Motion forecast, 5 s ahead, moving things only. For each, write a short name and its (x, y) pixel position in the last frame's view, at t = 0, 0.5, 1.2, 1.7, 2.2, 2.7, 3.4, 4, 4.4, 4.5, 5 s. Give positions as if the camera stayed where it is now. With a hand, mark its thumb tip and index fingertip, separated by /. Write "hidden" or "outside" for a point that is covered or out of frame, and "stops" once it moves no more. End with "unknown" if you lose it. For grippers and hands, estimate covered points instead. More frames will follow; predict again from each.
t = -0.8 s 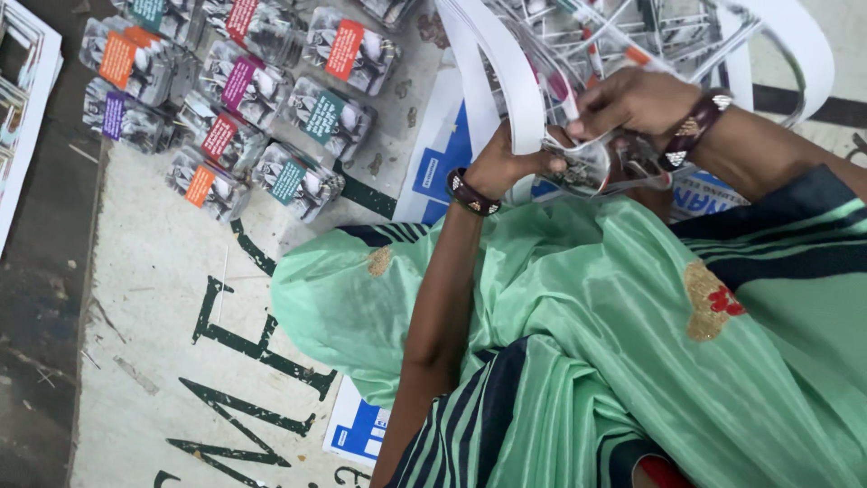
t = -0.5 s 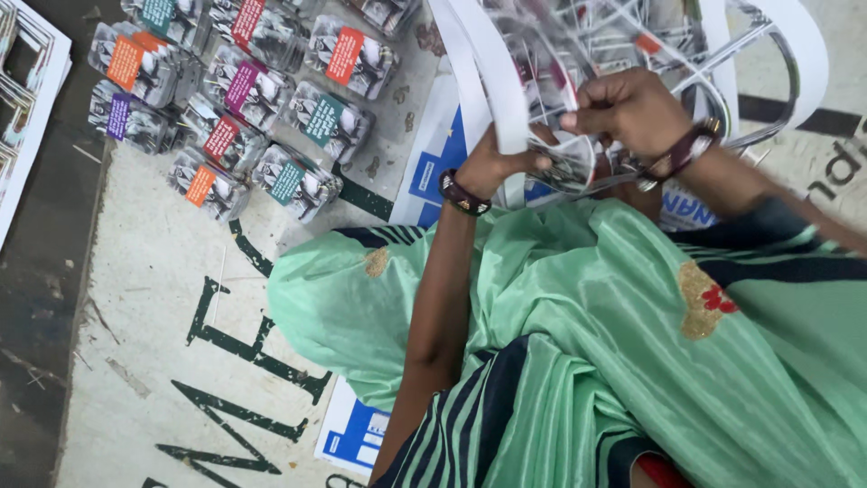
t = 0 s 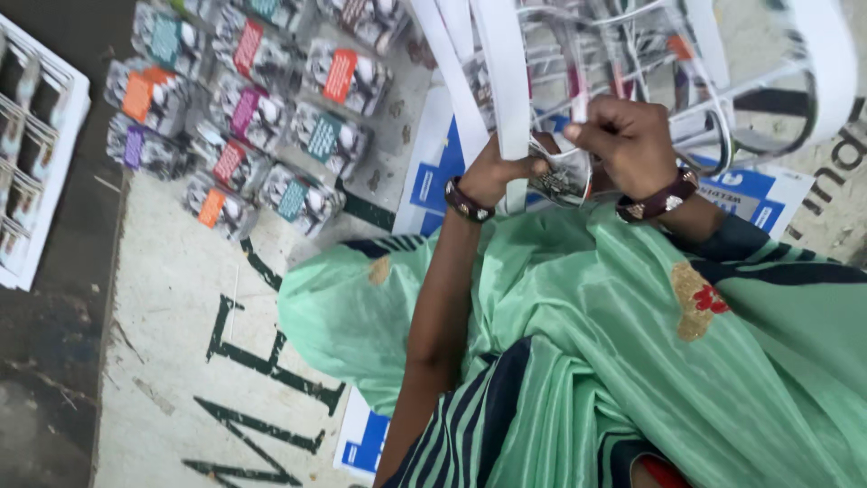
stack of white die-cut lattice sheets: (637, 61) (621, 67) (607, 38) (589, 56) (572, 57) (598, 76) (574, 52) (574, 58) (561, 50) (556, 45) (554, 37)
bunch of photo cards with brown label: (564, 176) (565, 190) (553, 170) (574, 178) (557, 187) (566, 201) (531, 143) (675, 20) (613, 44) (604, 50) (555, 133)
left hand: (547, 170)/(553, 150) (535, 180)/(543, 157) (540, 159)/(541, 142) (557, 188)/(557, 173) (547, 195)/(547, 180) (544, 207)/(556, 180) (518, 130)/(526, 131) (476, 96)/(494, 111) (476, 89)/(461, 81) (469, 97)/(436, 82) (521, 154)/(521, 129)
right hand: (571, 130)/(592, 145) (553, 152)/(561, 161) (571, 146)/(557, 129) (574, 169)/(572, 162) (567, 178)/(557, 172) (565, 191)/(583, 205) (547, 136)/(537, 116) (700, 59)/(700, 34) (648, 18)/outside (634, 31)/(628, 13) (568, 129)/(567, 105)

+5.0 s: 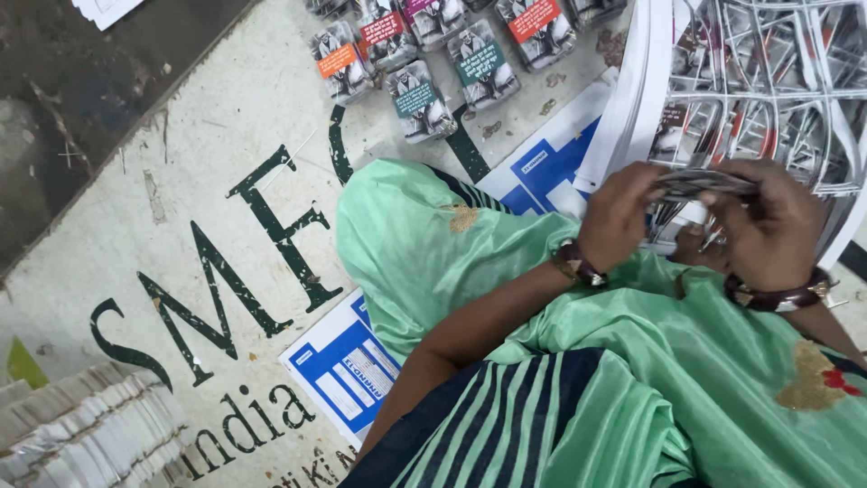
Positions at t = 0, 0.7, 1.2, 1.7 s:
stack of white die-cut lattice sheets: (759, 102) (739, 100) (682, 120) (774, 102)
bunch of photo cards with brown label: (702, 183) outside outside outside
left hand: (640, 188)/(660, 165) outside outside/(555, 21) (724, 82)/(710, 55)
right hand: (708, 188)/(724, 167) (824, 175)/(844, 168) (809, 179)/(834, 181) outside

